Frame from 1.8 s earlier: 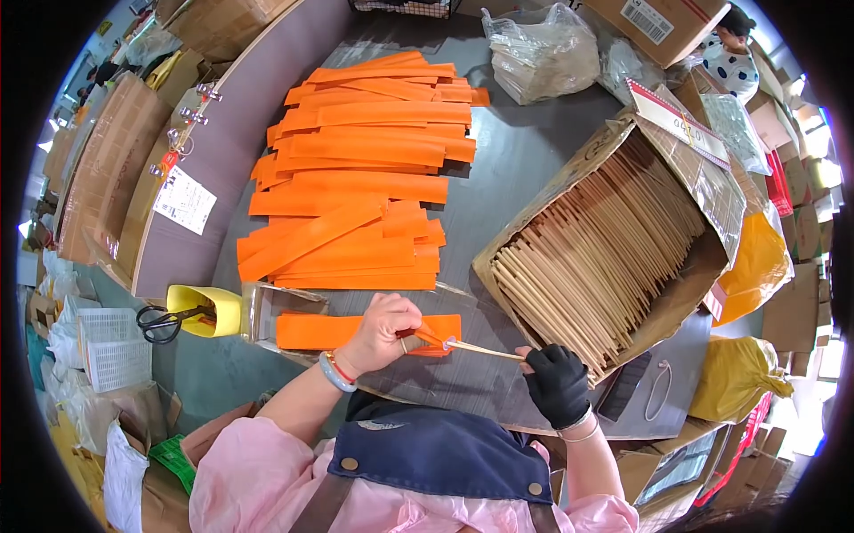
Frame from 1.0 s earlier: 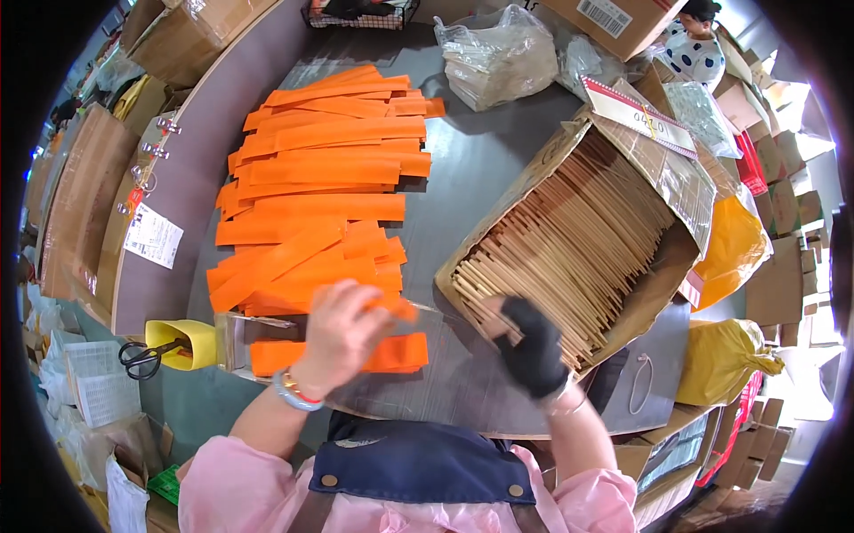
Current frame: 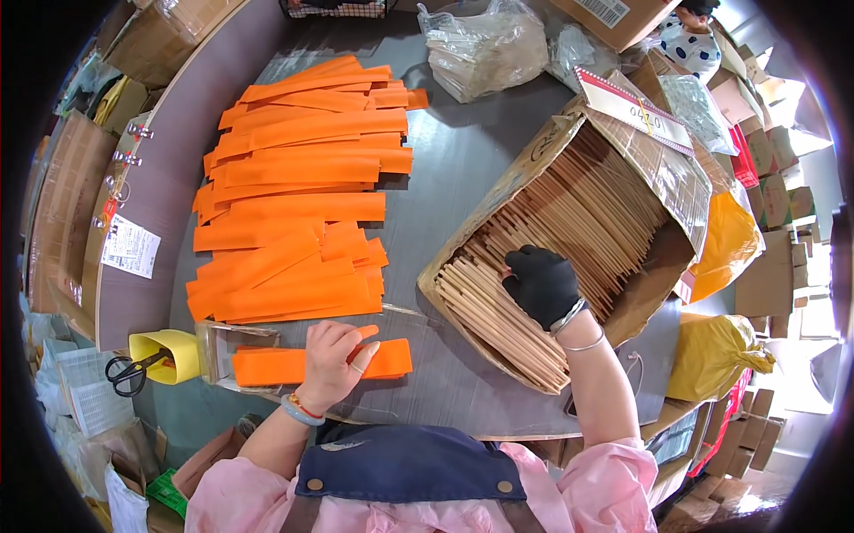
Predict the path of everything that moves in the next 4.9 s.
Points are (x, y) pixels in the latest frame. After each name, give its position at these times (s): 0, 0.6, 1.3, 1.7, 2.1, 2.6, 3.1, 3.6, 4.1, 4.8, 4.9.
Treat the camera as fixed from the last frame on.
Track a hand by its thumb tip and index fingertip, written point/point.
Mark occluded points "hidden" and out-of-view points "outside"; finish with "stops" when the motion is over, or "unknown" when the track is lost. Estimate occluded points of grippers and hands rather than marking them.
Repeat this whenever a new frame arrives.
small open cardboard box: hidden hidden (532, 491) (532, 491) (528, 488) (511, 488) (484, 475) (495, 476) (510, 467) hidden hidden
wooden chopstick: hidden (505, 259) (605, 429) hidden hidden hidden hidden hidden hidden hidden hidden
left hand: (373, 349)/(371, 335) (374, 347)/(372, 333) (382, 356)/(373, 333) (376, 355)/(371, 330) (359, 356)/(359, 329) (372, 340)/(377, 320) (380, 362)/(385, 341) (386, 341)/(389, 322) (361, 332)/(365, 313) (366, 368)/(365, 333) (372, 366)/(371, 331)
right hand: (507, 273)/(511, 269) (502, 275)/(513, 268) (608, 428)/(608, 428) (534, 501)/(546, 494) (549, 450)/(548, 446) (474, 472)/(479, 479) (453, 444)/(452, 447) (471, 428)/(473, 429) (490, 475)/(487, 479) (520, 335)/(532, 322) (521, 318)/(532, 303)

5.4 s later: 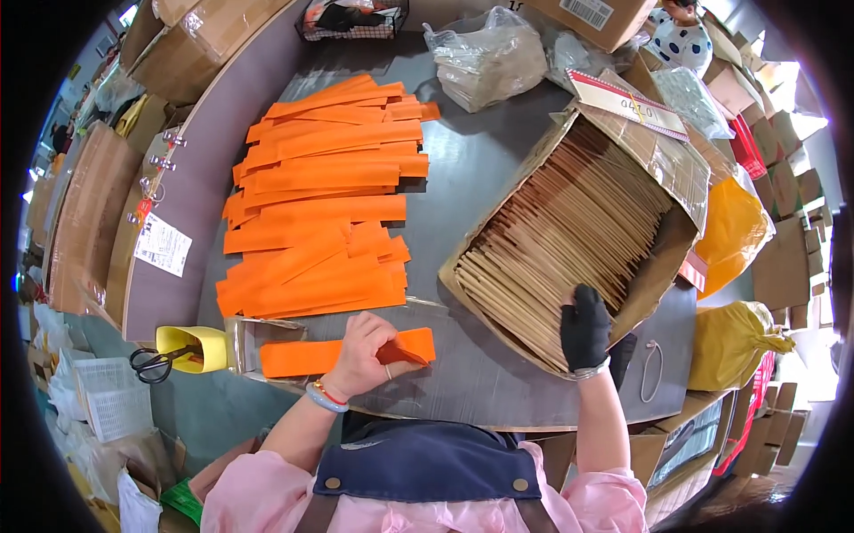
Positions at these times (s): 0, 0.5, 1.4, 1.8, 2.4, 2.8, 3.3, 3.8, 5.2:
orange paper sleeve: (347, 352) (353, 351) (321, 290) (321, 290) (321, 290) (321, 290) hidden hidden hidden
orange paper sleeve: hidden hidden (346, 354) (348, 353) (352, 350) (356, 351) (340, 302) (313, 303) (313, 303)
pair of wooden chopsticks: (550, 317) (489, 365) hidden hidden hidden hidden hidden hidden hidden
left hand: (411, 360)/(396, 343) (410, 368)/(398, 355) (406, 357)/(399, 330) (408, 363)/(396, 344) (410, 358)/(398, 349) (411, 359)/(404, 348) (397, 321)/(395, 302) (408, 355)/(393, 340) (403, 352)/(394, 345)
right hand: (566, 296)/(572, 292) (520, 375)/(510, 355) (547, 312)/(555, 299) (550, 310)/(554, 304) (518, 370)/(512, 361) (512, 366)/(508, 354) (497, 349)/(512, 312) (538, 326)/(546, 318) (530, 369)/(522, 352)

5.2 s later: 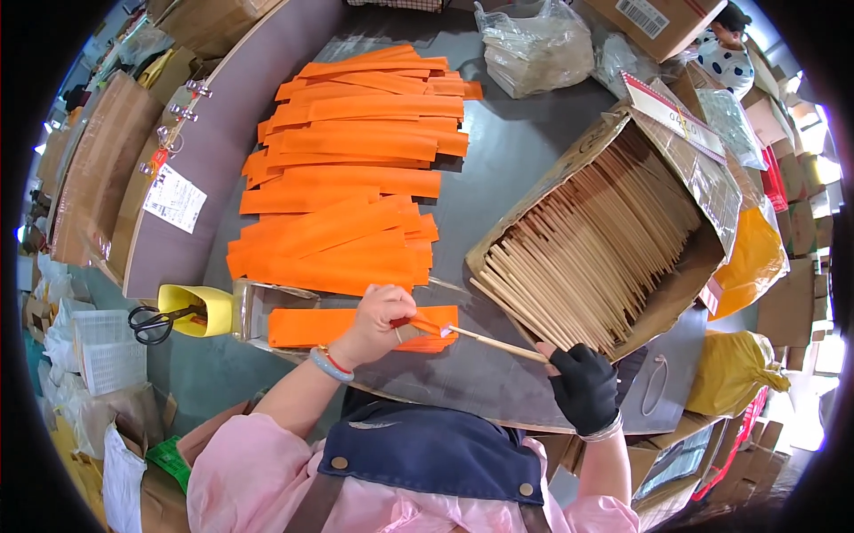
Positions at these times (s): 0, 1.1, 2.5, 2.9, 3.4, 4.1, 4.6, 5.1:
orange paper sleeve: (367, 320) (312, 235) hidden hidden hidden hidden hidden hidden
orange paper sleeve: hidden (362, 327) (322, 237) (322, 237) (322, 237) (322, 237) hidden hidden
orange paper sleeve: hidden hidden (365, 324) (363, 326) (364, 323) (366, 326) (319, 219) (290, 184)
pair of wooden chopsticks: hidden hidden hidden hidden (516, 345) (494, 355) hidden hidden
left hand: (421, 334)/(413, 325) (426, 335)/(417, 311) (423, 318)/(421, 293) (429, 331)/(421, 310) (432, 342)/(419, 326) (438, 348)/(428, 337) (425, 310)/(427, 291) (431, 338)/(418, 316)
right hand: (548, 368)/(543, 350) (547, 341)/(552, 335) (542, 340)/(558, 317) (548, 338)/(556, 332) (547, 362)/(543, 344) (523, 369)/(521, 357) (498, 371)/(507, 352) (572, 337)/(579, 326)

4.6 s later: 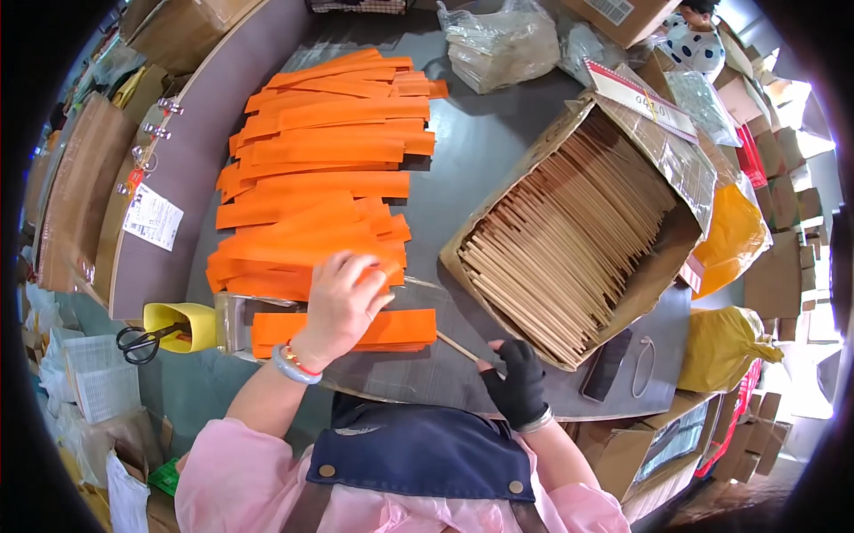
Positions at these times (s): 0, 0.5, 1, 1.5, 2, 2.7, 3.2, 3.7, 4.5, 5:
orange paper sleeve: (287, 229) (257, 196) stops
orange paper sleeve: (344, 329) (341, 329) (341, 327) (343, 326) (350, 287) (306, 280) (306, 280) hidden hidden hidden
orange paper sleeve: hidden hidden hidden hidden hidden (340, 327) (347, 329) (298, 253) stops
pair of wooden chopsticks: hidden hidden hidden hidden hidden (516, 311) (478, 348) hidden hidden hidden
pair of wooden chopsticks: hidden hidden hidden hidden hidden hidden hidden hidden (553, 320) (508, 350)
left hand: (399, 311)/(399, 292) (408, 338)/(393, 317) (406, 342)/(392, 328) (405, 335)/(396, 325) (413, 314)/(416, 297) (406, 337)/(390, 318) (411, 344)/(403, 333) (407, 322)/(400, 299) (408, 339)/(394, 325) (407, 338)/(401, 329)
right hand: (479, 365)/(487, 346) (551, 325)/(557, 313) (541, 317)/(549, 306) (522, 355)/(520, 346) (486, 347)/(507, 301) (550, 341)/(544, 321) (511, 360)/(495, 345) (513, 332)/(526, 300) (556, 331)/(557, 315) (510, 357)/(507, 338)

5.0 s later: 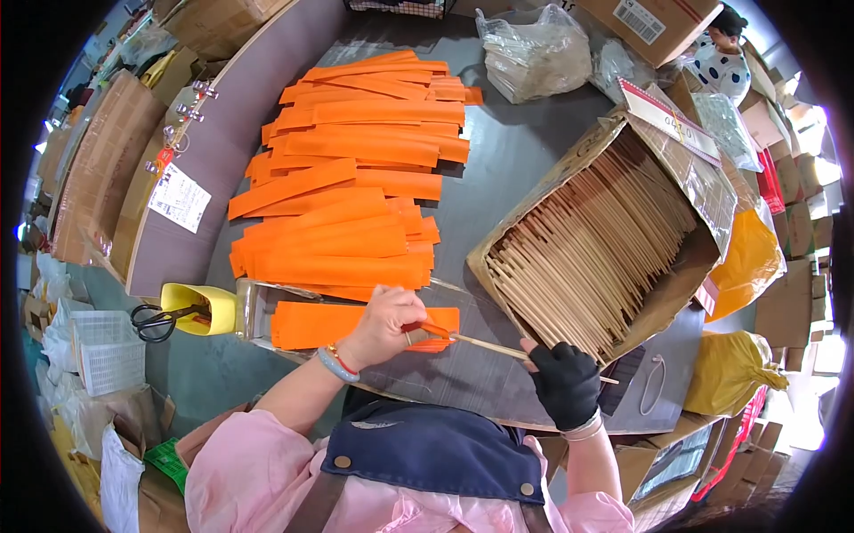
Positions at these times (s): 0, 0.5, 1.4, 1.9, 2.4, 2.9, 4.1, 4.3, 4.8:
orange paper sleeve: (370, 321) (390, 287) (322, 237) (322, 237) (322, 237) (322, 237) hidden hidden hidden
orange paper sleeve: hidden hidden (367, 320) (366, 322) (366, 319) (366, 320) (342, 271) stops
pair of wooden chopsticks: hidden hidden hidden hidden hidden hidden hidden (550, 293) (513, 346)
left hand: (431, 338)/(426, 328) (451, 337)/(458, 322) (435, 344)/(423, 319) (424, 331)/(418, 323) (434, 337)/(425, 319) (429, 330)/(417, 321) (434, 336)/(428, 311) (432, 338)/(420, 317) (433, 336)/(420, 324)
right hand: (529, 364)/(528, 345) (523, 345)/(539, 310) (550, 334)/(561, 321) (557, 334)/(565, 324) (555, 331)/(564, 320) (543, 353)/(542, 343) (574, 306)/(578, 300) (577, 317)/(579, 312) (541, 359)/(537, 341)

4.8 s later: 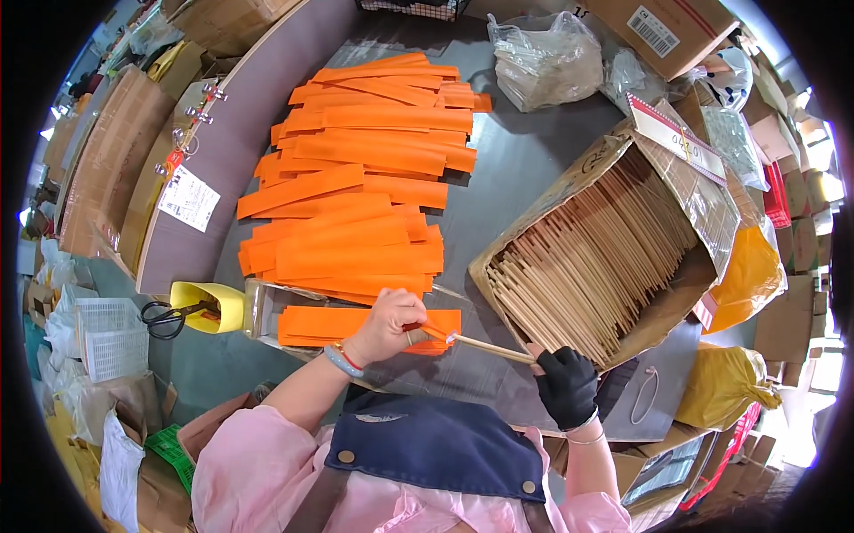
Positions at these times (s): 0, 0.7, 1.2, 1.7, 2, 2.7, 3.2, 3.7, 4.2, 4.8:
orange paper sleeve: (371, 322) (358, 245) (342, 242) (342, 242) (342, 242) (342, 242) (342, 242) (342, 242) hidden hidden
orange paper sleeve: hidden hidden (372, 326) (372, 326) (373, 323) (371, 325) (372, 323) (372, 322) (381, 317) (357, 264)
pair of wooden chopsticks: hidden hidden hidden hidden hidden (560, 295) (543, 312) (522, 332) (509, 349) hidden
left hand: (433, 340)/(422, 327) (437, 308)/(441, 294) (424, 326)/(420, 305) (423, 338)/(431, 307) (425, 330)/(419, 310) (436, 346)/(428, 312) (433, 341)/(426, 329) (436, 336)/(429, 325) (445, 346)/(445, 334) (440, 337)/(434, 309)
right hand: (536, 367)/(533, 349) (562, 302)/(567, 288) (590, 279)/(597, 274) (561, 465)/(565, 464) (549, 490)/(556, 485) (562, 328)/(570, 322) (560, 330)/(573, 318) (561, 356)/(562, 345) (536, 352)/(546, 320) (554, 333)/(563, 320)

